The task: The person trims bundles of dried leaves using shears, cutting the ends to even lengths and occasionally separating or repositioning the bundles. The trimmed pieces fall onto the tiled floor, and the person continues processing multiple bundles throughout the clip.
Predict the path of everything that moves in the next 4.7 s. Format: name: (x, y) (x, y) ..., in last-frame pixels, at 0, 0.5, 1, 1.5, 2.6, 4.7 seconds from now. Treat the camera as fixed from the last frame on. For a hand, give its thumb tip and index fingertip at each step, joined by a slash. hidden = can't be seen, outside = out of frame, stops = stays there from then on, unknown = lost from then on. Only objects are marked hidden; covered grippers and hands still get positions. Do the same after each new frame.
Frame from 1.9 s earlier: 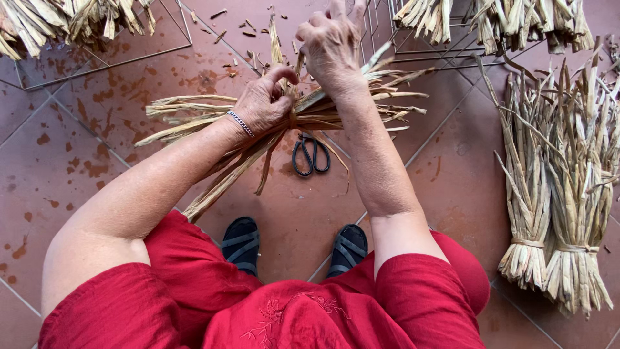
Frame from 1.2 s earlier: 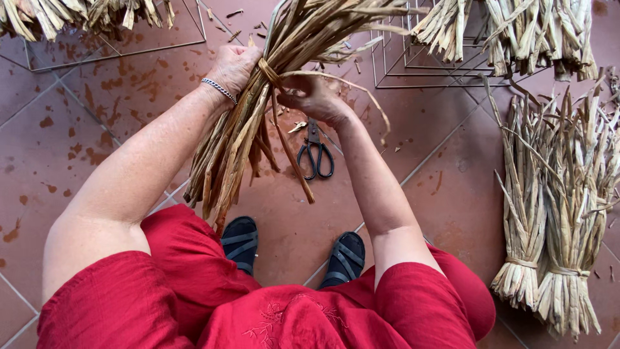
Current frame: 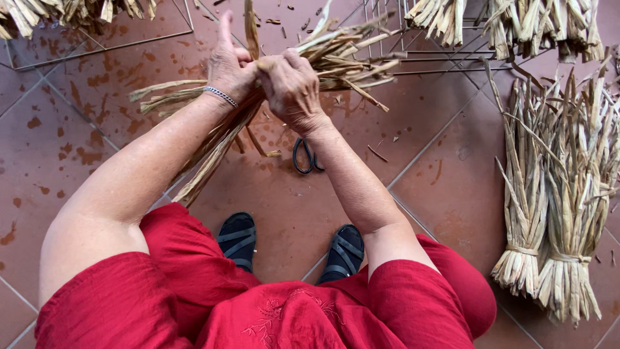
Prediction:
tied bundle of brownish dried leaves: (262, 82) (275, 90) (282, 94) (280, 97) (281, 101) (289, 42)
left hand: (263, 60)/(234, 15) (271, 73)/(270, 62) (270, 78)/(270, 61) (270, 76)/(273, 69) (263, 99)/(256, 102) (251, 80)/(260, 51)
right hand: (261, 68)/(261, 62) (272, 68)/(272, 59) (280, 64)/(283, 54) (281, 79)/(286, 80) (314, 85)/(303, 86) (290, 12)/outside

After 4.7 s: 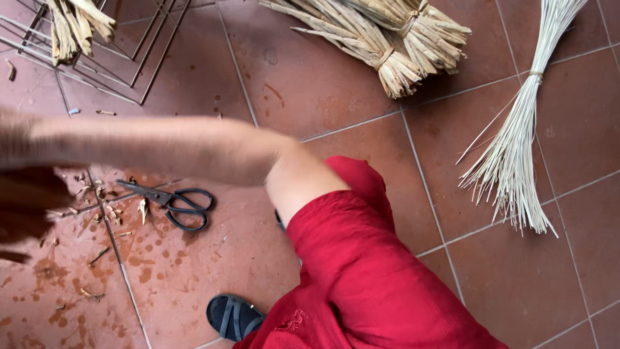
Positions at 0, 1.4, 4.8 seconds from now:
tied bundle of brownish dried leaves: (24, 199) (407, 13) outside
loose bunch of dried leaves: (76, 24) (76, 24) (30, 35)
left hand: (53, 254)/(29, 226) (134, 248)/(121, 231) (45, 22)/(33, 23)
right hand: outside (411, 33)/outside outside

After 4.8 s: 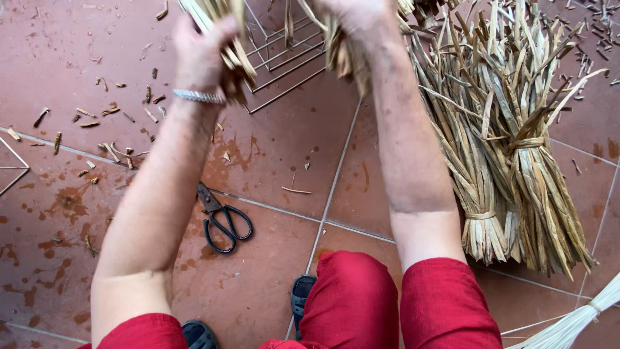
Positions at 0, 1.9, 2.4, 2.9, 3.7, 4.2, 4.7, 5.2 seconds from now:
loose bunch of dried leaves: (218, 34) hidden (81, 178) (187, 206) (195, 221) (198, 214) (175, 209) (105, 215)
left hand: (234, 20)/(221, 9) (56, 186)/(56, 181) (116, 231)/(113, 213) (169, 322)/(154, 265) (169, 248)/(149, 229) (187, 269)/(175, 228) (172, 251)/(160, 221) (19, 280)/(13, 264)
right hand: (317, 4)/outside (382, 30)/(399, 25) (227, 149)/(235, 138) (201, 194)/(169, 189) (195, 212)/(183, 211) (213, 212)/(188, 211) (132, 245)/(143, 219) (11, 245)/(24, 218)

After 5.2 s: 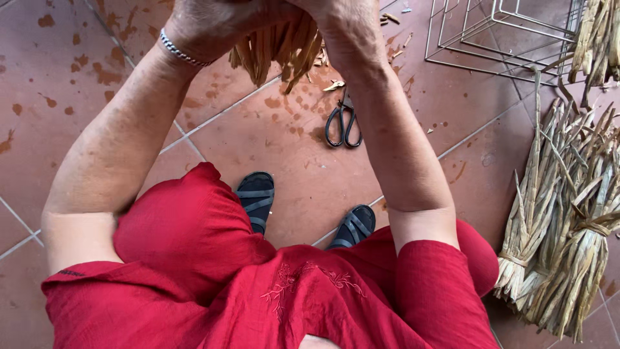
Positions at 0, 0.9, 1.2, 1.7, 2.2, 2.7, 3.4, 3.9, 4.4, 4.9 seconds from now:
loose bunch of dried leaves: (276, 41) (253, 72) (264, 77) (250, 85) (199, 66) (178, 115) (185, 136) (193, 113) stops
black-handled shears: (344, 114) (344, 114) (344, 114) (344, 114) (344, 114) (344, 103) (351, 107) (333, 112) (312, 108) (315, 124)
right hand: outside outside (269, 13)/(267, 23) (266, 16)/(254, 15) (299, 81)/(305, 82) (325, 131)/(342, 119) (344, 124)/(363, 112) (330, 111)/(336, 102) (306, 120)/(317, 108) (317, 125)/(306, 131)

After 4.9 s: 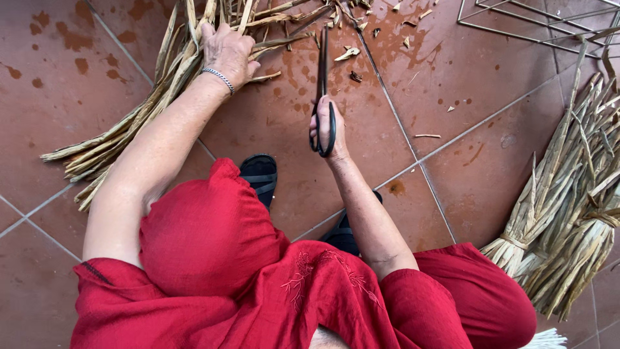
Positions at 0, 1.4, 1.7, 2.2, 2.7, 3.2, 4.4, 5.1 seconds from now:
loose bunch of dried leaves: (179, 82) (169, 91) (167, 90) (171, 89) (166, 92) (165, 90) (167, 89) (164, 96)
black-handled shears: (323, 97) (319, 97) (292, 103) (312, 102) (305, 102) (296, 98) (298, 104) (281, 108)
left hand: (259, 61)/(253, 48) (249, 65)/(246, 66) (247, 56)/(244, 60) (257, 72)/(249, 63) (237, 56)/(238, 53) (231, 46)/(230, 50) (240, 55)/(219, 35) (221, 43)/(215, 35)
right hand: (324, 97)/(311, 102) (320, 104)/(309, 102) (295, 113)/(288, 106) (312, 104)/(302, 109) (308, 106)/(298, 97) (300, 107)/(290, 97) (297, 110)/(291, 113) (282, 123)/(289, 104)

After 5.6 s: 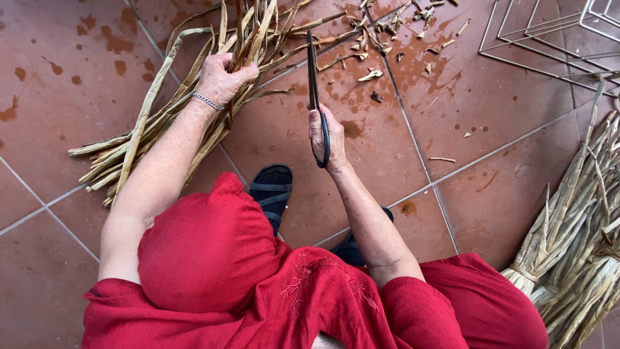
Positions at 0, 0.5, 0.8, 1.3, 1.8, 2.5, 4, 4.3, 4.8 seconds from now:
black-handled shears: (315, 102) (318, 100) (310, 109) (306, 106) (305, 95) (303, 90) (291, 105) (288, 103) (301, 98)
left hand: (256, 70)/(250, 66) (239, 45)/(221, 32) (258, 56)/(224, 26) (237, 46)/(231, 38) (240, 61)/(239, 62) (244, 69)/(246, 73) (238, 58)/(235, 56) (242, 64)/(238, 61) (235, 55)/(220, 43)
right hand: (312, 112)/(311, 104) (313, 113)/(311, 109) (305, 119)/(304, 113) (304, 121)/(307, 107) (299, 111)/(309, 90) (292, 104)/(308, 80) (296, 116)/(290, 110) (290, 116)/(286, 111) (299, 111)/(294, 110)

